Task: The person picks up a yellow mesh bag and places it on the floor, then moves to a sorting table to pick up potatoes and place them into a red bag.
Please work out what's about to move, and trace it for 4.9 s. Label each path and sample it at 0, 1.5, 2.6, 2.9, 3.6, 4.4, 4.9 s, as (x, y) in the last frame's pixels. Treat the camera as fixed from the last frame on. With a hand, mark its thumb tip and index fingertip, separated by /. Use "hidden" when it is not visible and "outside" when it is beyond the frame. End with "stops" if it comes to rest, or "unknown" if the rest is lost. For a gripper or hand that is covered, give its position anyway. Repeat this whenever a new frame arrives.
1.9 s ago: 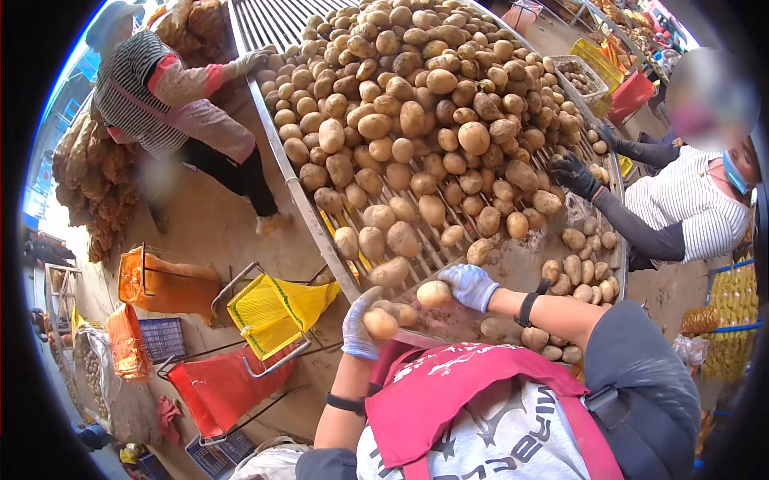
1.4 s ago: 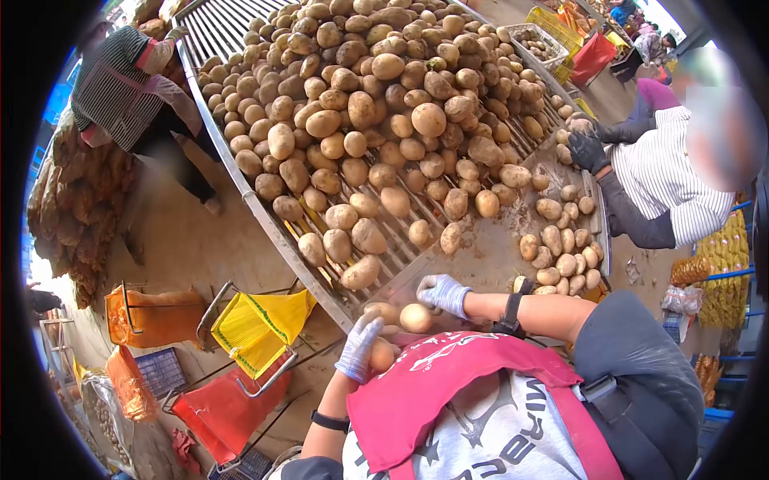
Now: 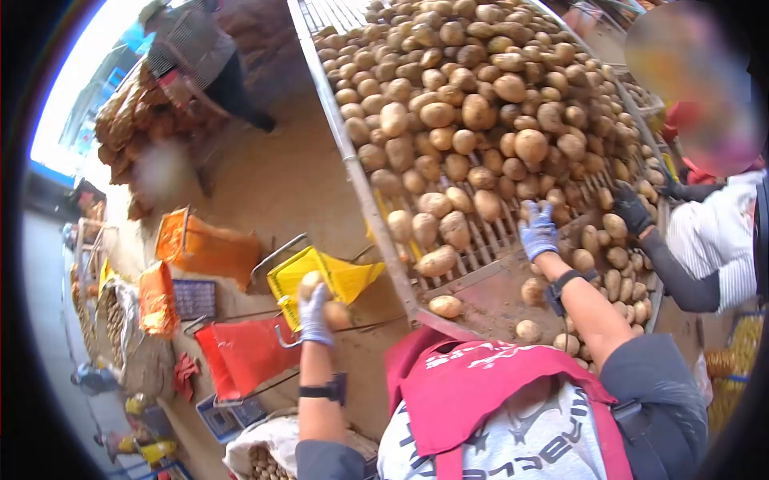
handful of small potatoes: hidden hidden (251, 414) (207, 416) (236, 410) hidden hidden
left hand: (325, 288)/(313, 282) (554, 288)/(550, 264) (237, 411)/(249, 400) (195, 418)/(200, 409) (221, 407)/(232, 402) (408, 297)/(400, 277) (456, 237)/(446, 214)
right hand: (523, 224)/(527, 204) (535, 209)/(550, 200) (249, 419)/(240, 401) (207, 395)/(204, 375) (246, 422)/(251, 413) (483, 320)/(475, 298) (517, 256)/(508, 239)

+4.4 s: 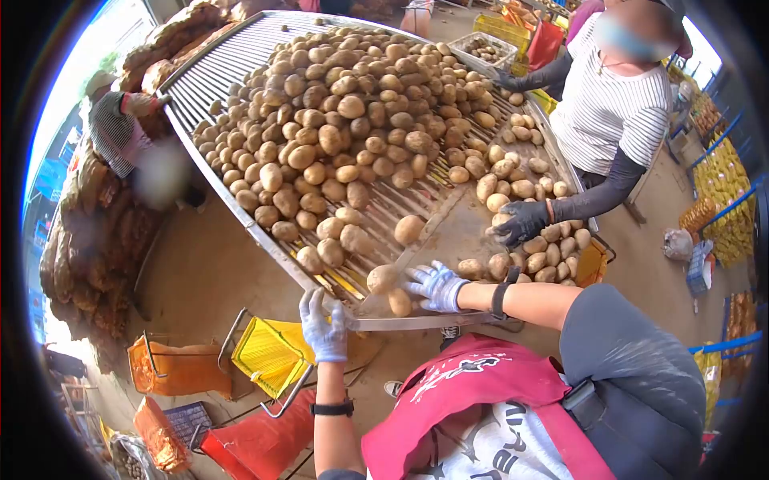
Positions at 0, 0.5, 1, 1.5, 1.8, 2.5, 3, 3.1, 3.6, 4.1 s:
handful of large potatoes: hidden hidden (352, 231) (400, 268) (378, 265) (376, 278) (394, 257) (403, 256) (411, 267) (385, 285)
large dark potato: hidden hidden hidden hidden (432, 161) (391, 249) (410, 232) (416, 236) (422, 249) (397, 263)
left hand: (335, 309)/(320, 295) (353, 242)/(336, 228) (347, 210)/(354, 215) (368, 250)/(400, 249) (348, 249)/(380, 248) (337, 268)/(373, 243) (350, 249)/(392, 227) (358, 242)/(399, 228) (377, 252)/(412, 246) (346, 273)/(389, 256)
right hand: (419, 301)/(401, 286) (416, 233)/(401, 224) (433, 198)/(425, 209) (415, 150)/(414, 131) (437, 144)/(421, 157) (396, 226)/(389, 229) (413, 232)/(409, 220) (413, 222)/(410, 220) (412, 225)/(411, 230) (399, 259)/(397, 249)

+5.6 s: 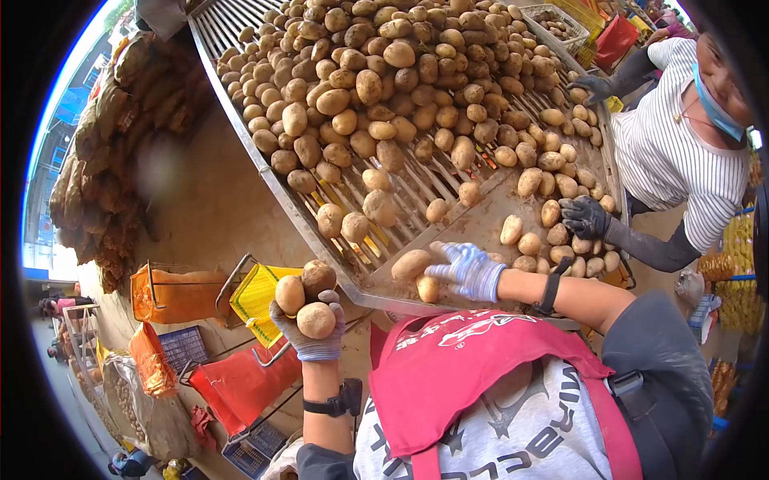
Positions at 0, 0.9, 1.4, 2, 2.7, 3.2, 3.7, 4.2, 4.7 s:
handful of large potatoes: (305, 305) (263, 344) hidden hidden hidden hidden hidden hidden hidden
large dark potato: (318, 277) (264, 322) hidden hidden hidden hidden hidden hidden hidden
long tan potato: (412, 264) (427, 268) (432, 274) (444, 242) (408, 247) (418, 247) (411, 223) (425, 233) hidden
large pale potato: hidden hidden hidden hidden hidden hidden (423, 170) (423, 186) (415, 193)
left hand: (275, 297)/(309, 271) (240, 348)/(254, 323) (365, 278)/(367, 264) (428, 250)/(418, 232) (387, 220)/(406, 219) (403, 229)/(413, 221) (418, 229)/(398, 208) (439, 239)/(425, 234) (420, 227)/(429, 237)
right hand: (447, 279)/(430, 264) (427, 259)/(407, 242) (418, 249)/(404, 236) (443, 206)/(441, 185) (396, 140)/(399, 129) (408, 148)/(409, 124) (433, 165)/(420, 163) (424, 188)/(433, 167) (407, 211)/(426, 173)

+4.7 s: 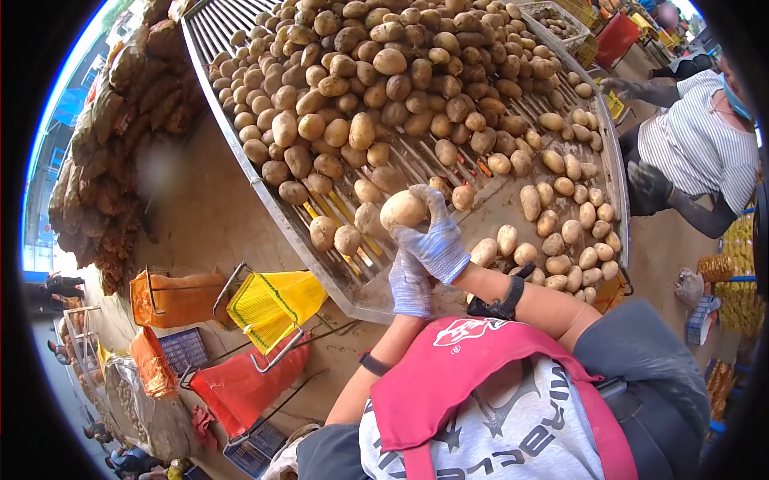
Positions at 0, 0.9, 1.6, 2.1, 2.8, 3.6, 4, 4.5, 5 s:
large pale potato: (404, 211) (400, 217) (316, 319) hidden hidden hidden hidden hidden hidden
large dusty potato: (371, 220) (371, 220) (346, 243) (336, 237) (370, 239) (400, 261) (409, 254) (400, 248) (417, 276)
smooth oval potato: hidden hidden hidden hidden (351, 297) (393, 315) (415, 306) (403, 321) (400, 332)
left hand: (410, 244)/(421, 252) (397, 236)/(423, 235) (299, 332)/(318, 311) (312, 279)/(285, 258) (334, 267)/(346, 253) (367, 254)/(414, 254) (384, 248)/(425, 254) (395, 268)/(401, 240) (402, 275)/(421, 258)
right hand: (396, 229)/(416, 190) (391, 234)/(411, 194) (338, 281)/(330, 252) (312, 236)/(319, 232) (371, 253)/(358, 245) (399, 289)/(391, 239) (401, 268)/(408, 251) (423, 274)/(421, 221) (417, 305)/(404, 259)

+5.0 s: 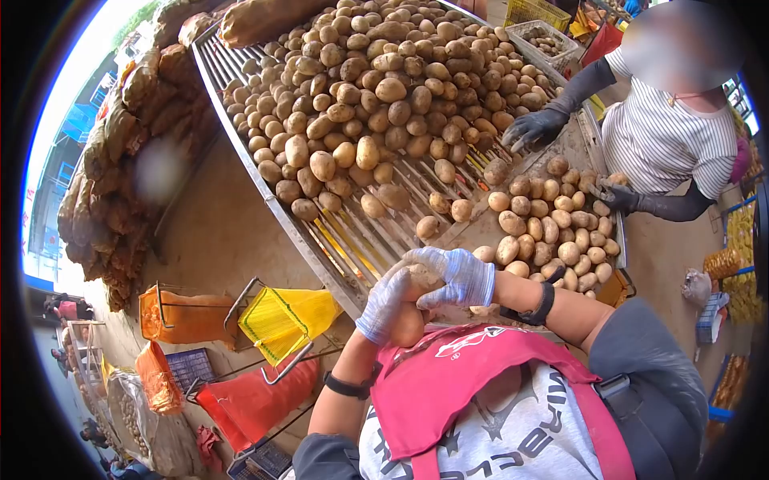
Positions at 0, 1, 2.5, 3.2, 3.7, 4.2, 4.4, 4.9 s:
handful of large tan potatoes: hidden hidden hidden (365, 253) (328, 261) (370, 261) (313, 294) hidden
round yellowish potato: hidden hidden hidden hidden (325, 194) (362, 241) (304, 281) hidden
left hand: (405, 270)/(422, 258) (427, 292)/(416, 260) (392, 237)/(402, 235) (344, 228)/(370, 218) (319, 260)/(321, 233) (383, 307)/(375, 253) (332, 311)/(313, 280) (313, 190)/(300, 180)
right hand: (420, 297)/(407, 257) (414, 255)/(406, 259) (405, 231)/(406, 227) (349, 205)/(341, 186) (320, 202)/(319, 184) (366, 221)/(348, 232) (352, 238)/(353, 236) (373, 187)/(376, 177)

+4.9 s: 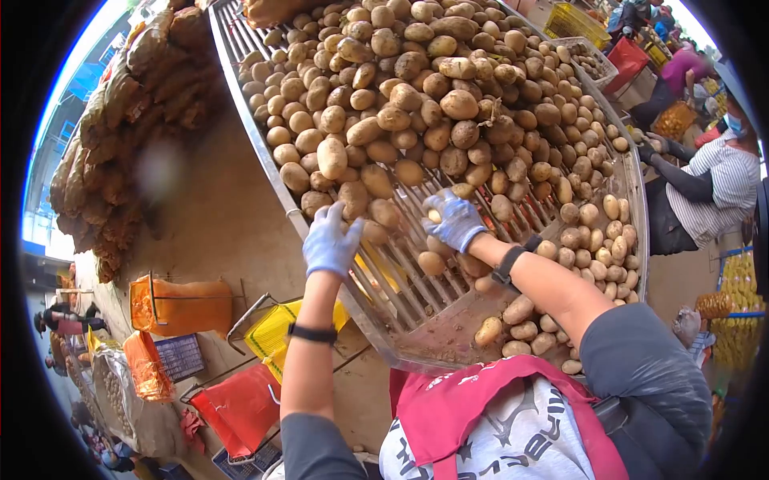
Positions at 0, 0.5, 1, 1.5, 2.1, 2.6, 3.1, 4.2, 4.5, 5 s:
pair of large potatoes: hidden (376, 190) (382, 211) (360, 353) hidden hidden hidden hidden hidden hidden
pair of pale potatoes: hidden hidden (479, 229) (408, 329) hidden hidden hidden hidden hidden hidden
oval tan potato: hidden hidden hidden hidden hidden hidden hidden hidden (512, 330) (534, 345)
left hand: (359, 221)/(340, 204) (382, 212)/(377, 176) (374, 188)/(383, 178) (311, 347)/(352, 312) (328, 335)/(320, 321) (505, 310)/(506, 282) (475, 257)/(465, 235) (529, 342)/(507, 317) (507, 314)/(521, 314) (529, 303)/(545, 294)
right hand: (427, 221)/(430, 208) (412, 193)/(404, 181) (497, 224)/(466, 202) (385, 324)/(372, 310) (481, 274)/(477, 256) (498, 218)/(491, 194) (517, 196)/(523, 161) (548, 334)/(549, 324) (571, 256)/(579, 240) (585, 307)/(567, 288)

